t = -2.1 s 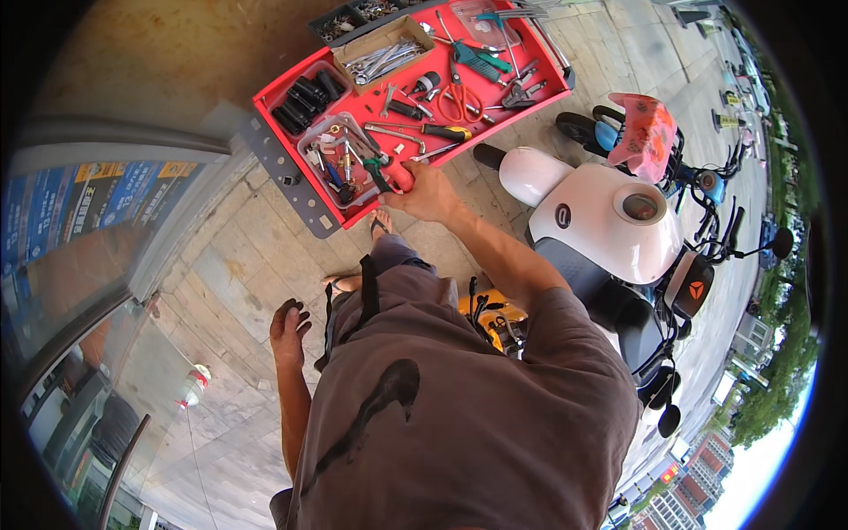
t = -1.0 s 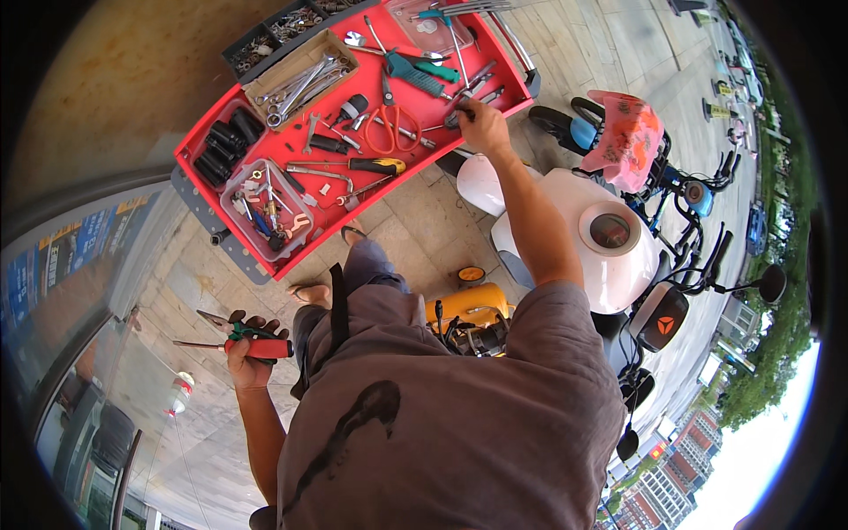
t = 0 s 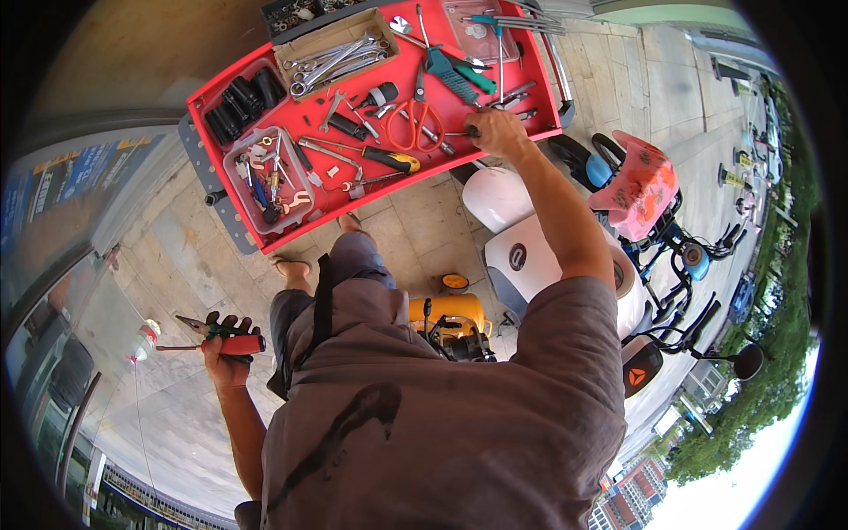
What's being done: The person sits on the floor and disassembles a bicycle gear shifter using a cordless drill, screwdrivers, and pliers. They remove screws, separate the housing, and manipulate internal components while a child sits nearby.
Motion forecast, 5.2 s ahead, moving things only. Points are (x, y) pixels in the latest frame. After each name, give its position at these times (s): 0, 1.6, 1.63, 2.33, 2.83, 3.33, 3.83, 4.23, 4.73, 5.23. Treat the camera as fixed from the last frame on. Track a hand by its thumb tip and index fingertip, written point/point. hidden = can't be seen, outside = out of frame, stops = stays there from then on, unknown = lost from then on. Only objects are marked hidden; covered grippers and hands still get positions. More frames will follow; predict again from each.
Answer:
red-handled screwdriver: (225, 346) (235, 378) (238, 379) (258, 394) (241, 412) (239, 428) (190, 458) (130, 451) (66, 404) (25, 346)
green-handled needle-nose pliers: (212, 329) (221, 370) (225, 372) (249, 393) (246, 415) (242, 427) (189, 456) (134, 448) (70, 396) (29, 335)
black and yellow screwdriver: (370, 152) (274, 263) (269, 276) (201, 401) (178, 435) (207, 430) (185, 453) (126, 447) (64, 400) (25, 342)
left hand: (216, 340)/(214, 311) (233, 370)/(225, 355) (236, 371)/(228, 357) (254, 389)/(255, 385) (234, 407)/(238, 403) (237, 424)/(239, 419) (186, 453)/(186, 449) (134, 451)/(133, 439) (69, 394)/(70, 389) (29, 338)/(32, 331)
right hand: (474, 139)/(471, 127) (308, 269)/(296, 240) (302, 278)/(288, 250) (207, 392)/(192, 384) (169, 425)/(166, 424) (205, 422)/(203, 421) (191, 451)/(187, 450) (134, 453)/(130, 444) (71, 407)/(70, 399) (29, 352)/(31, 346)

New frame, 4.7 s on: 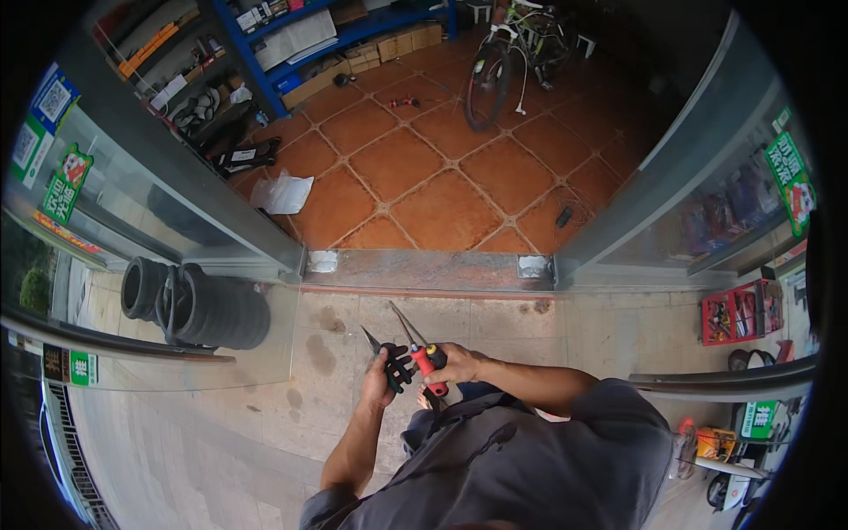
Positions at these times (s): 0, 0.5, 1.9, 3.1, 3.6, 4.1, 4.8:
red-handled screwdriver: (421, 359) (377, 165) (382, 56) (438, 96) (444, 87) (444, 87) (441, 100)
green-handled needle-nose pliers: (386, 356) (376, 168) hidden (439, 96) (444, 81) stops
black and yellow screwdriver: (429, 348) (384, 165) (385, 59) (436, 97) stops
left hand: (381, 351)/(392, 349) (370, 179)/(385, 187) (326, 52)/(326, 56) (445, 55)/(447, 58) (458, 73)/(458, 75) (470, 68)/(484, 62) (469, 58)/(472, 61)
right hand: (424, 381)/(416, 363) (377, 181)/(377, 186) (383, 63)/(389, 61) (432, 96)/(431, 103) (432, 80)/(436, 84) (444, 75)/(444, 79) (439, 99)/(437, 104)

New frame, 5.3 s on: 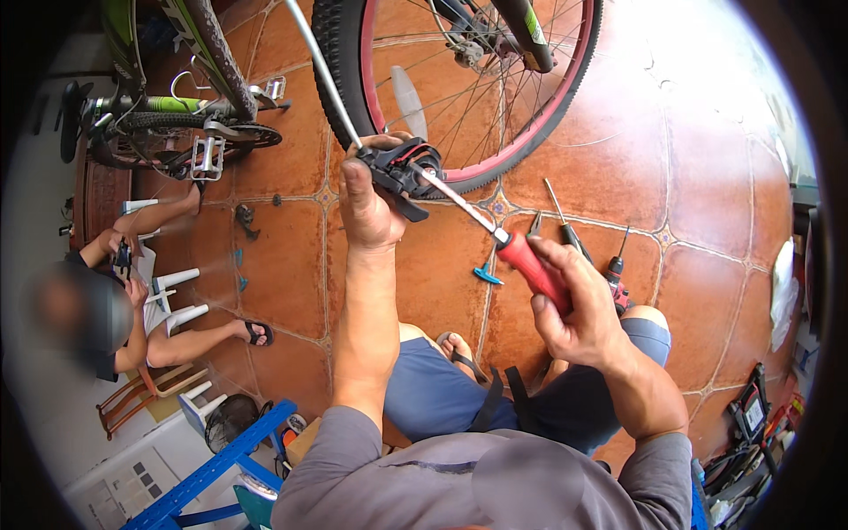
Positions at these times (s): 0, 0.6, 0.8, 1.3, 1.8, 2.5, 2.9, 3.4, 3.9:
red-handled screwdriver: (510, 245) (494, 253) (491, 252) (492, 250) (499, 251) (508, 247) (500, 251) (512, 242) (505, 259)
black bicycle gear shifter: (403, 171) (407, 169) (407, 170) (409, 170) (420, 170) (424, 170) (422, 172) (410, 170) (414, 174)
left hand: (342, 170)/(391, 139) (314, 161)/(375, 147) (318, 162)/(377, 149) (326, 168)/(382, 149) (409, 169)/(393, 142) (416, 161)/(397, 145) (420, 168)/(401, 148) (404, 166)/(391, 148) (341, 187)/(378, 146)
right hand: (544, 291)/(542, 234) (531, 307)/(519, 248) (531, 306)/(518, 246) (523, 301)/(510, 247) (531, 301)/(515, 246) (548, 300)/(533, 241) (537, 295)/(507, 256) (548, 289)/(529, 234) (545, 313)/(530, 254)

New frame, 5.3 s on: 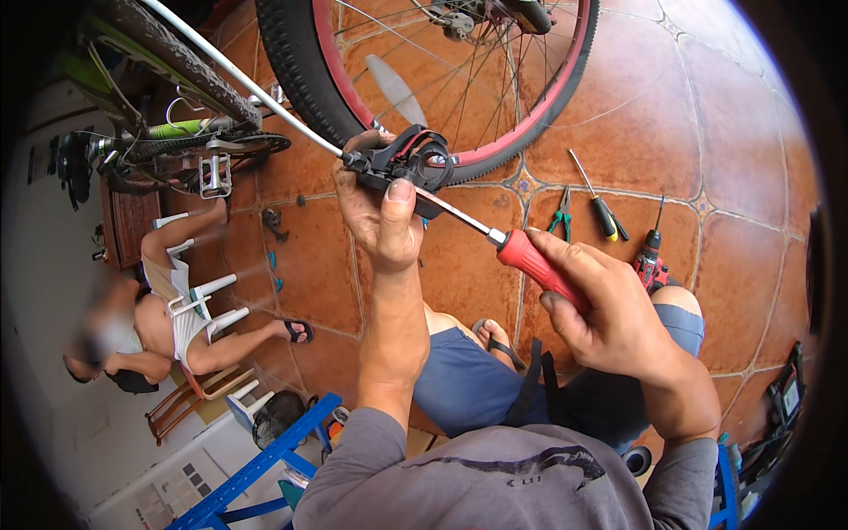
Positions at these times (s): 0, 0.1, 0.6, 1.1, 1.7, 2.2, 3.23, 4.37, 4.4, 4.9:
red-handled screwdriver: (513, 246) (516, 244) (518, 244) (500, 246) (485, 265) (544, 211) (555, 275) stops
black bicycle gear shifter: (404, 163) (406, 164) (397, 165) (404, 168) (396, 182) (389, 187) (385, 202) (417, 203) (417, 203) (446, 171)
left hand: (392, 185)/(373, 137) (401, 183)/(371, 135) (397, 177)/(369, 145) (409, 176)/(372, 142) (396, 197)/(355, 153) (380, 186)/(366, 154) (413, 189)/(373, 163) (405, 201)/(390, 156) (406, 200)/(391, 155) (428, 184)/(412, 138)
right hand: (556, 303)/(536, 233) (568, 297)/(543, 234) (573, 298)/(551, 236) (546, 294)/(532, 236) (542, 296)/(508, 263) (583, 257)/(572, 222) (391, 188)/(372, 149) (421, 196)/(385, 161) (422, 193)/(386, 159) (442, 155)/(418, 131)

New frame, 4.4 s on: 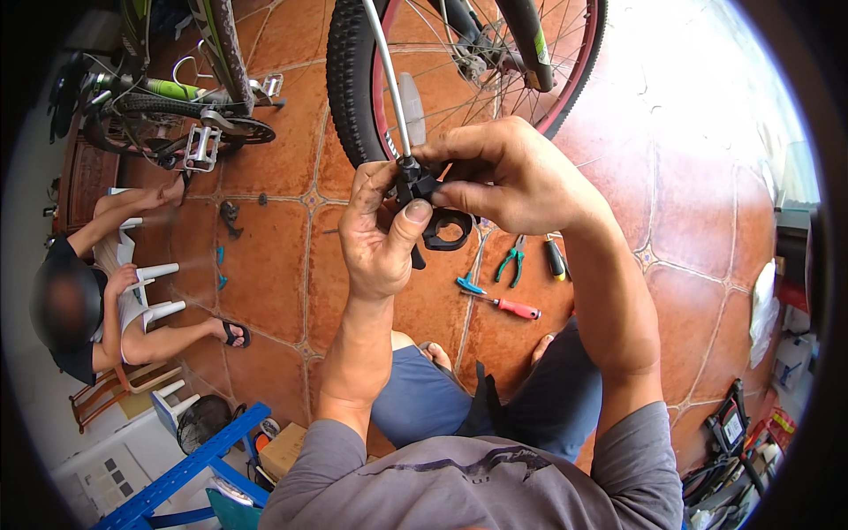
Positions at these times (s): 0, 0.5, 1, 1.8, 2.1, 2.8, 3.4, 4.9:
black bicycle gear shifter: (432, 208) (455, 187) (445, 168) (456, 171) (459, 172) (464, 176) (472, 170) (465, 196)
left hand: (421, 204)/(412, 162) (440, 195)/(431, 153) (420, 174)/(412, 137) (440, 166)/(426, 134) (448, 179)/(434, 137) (429, 178)/(432, 146) (429, 181)/(433, 147) (396, 159)/(451, 152)
right hand: (443, 200)/(417, 163) (456, 173)/(437, 148) (451, 187)/(435, 120) (456, 199)/(447, 136) (463, 205)/(449, 130) (477, 206)/(462, 146) (489, 200)/(473, 139) (459, 186)/(502, 187)

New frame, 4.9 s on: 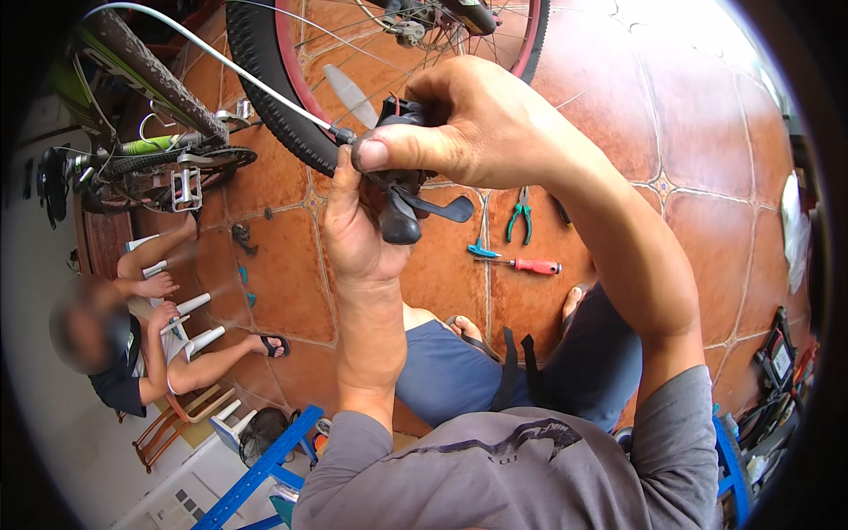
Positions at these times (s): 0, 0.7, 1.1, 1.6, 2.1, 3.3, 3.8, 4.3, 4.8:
black bicycle gear shifter: (399, 170) (376, 165) (369, 161) (368, 159) (362, 180) (366, 182) (361, 189) (372, 202) (374, 198)
left hand: (328, 154)/(382, 129) (321, 149)/(368, 128) (331, 146)/(372, 122) (318, 150)/(368, 124) (313, 162)/(355, 139) (332, 209)/(316, 167) (358, 203)/(324, 159) (357, 217)/(335, 162) (354, 204)/(343, 161)
right hand: (357, 168)/(440, 148) (325, 152)/(415, 134) (318, 144)/(407, 132) (317, 135)/(403, 132) (326, 126)/(384, 169) (401, 202)/(368, 164) (386, 194)/(362, 157) (305, 143)/(310, 142) (315, 136)/(324, 140)

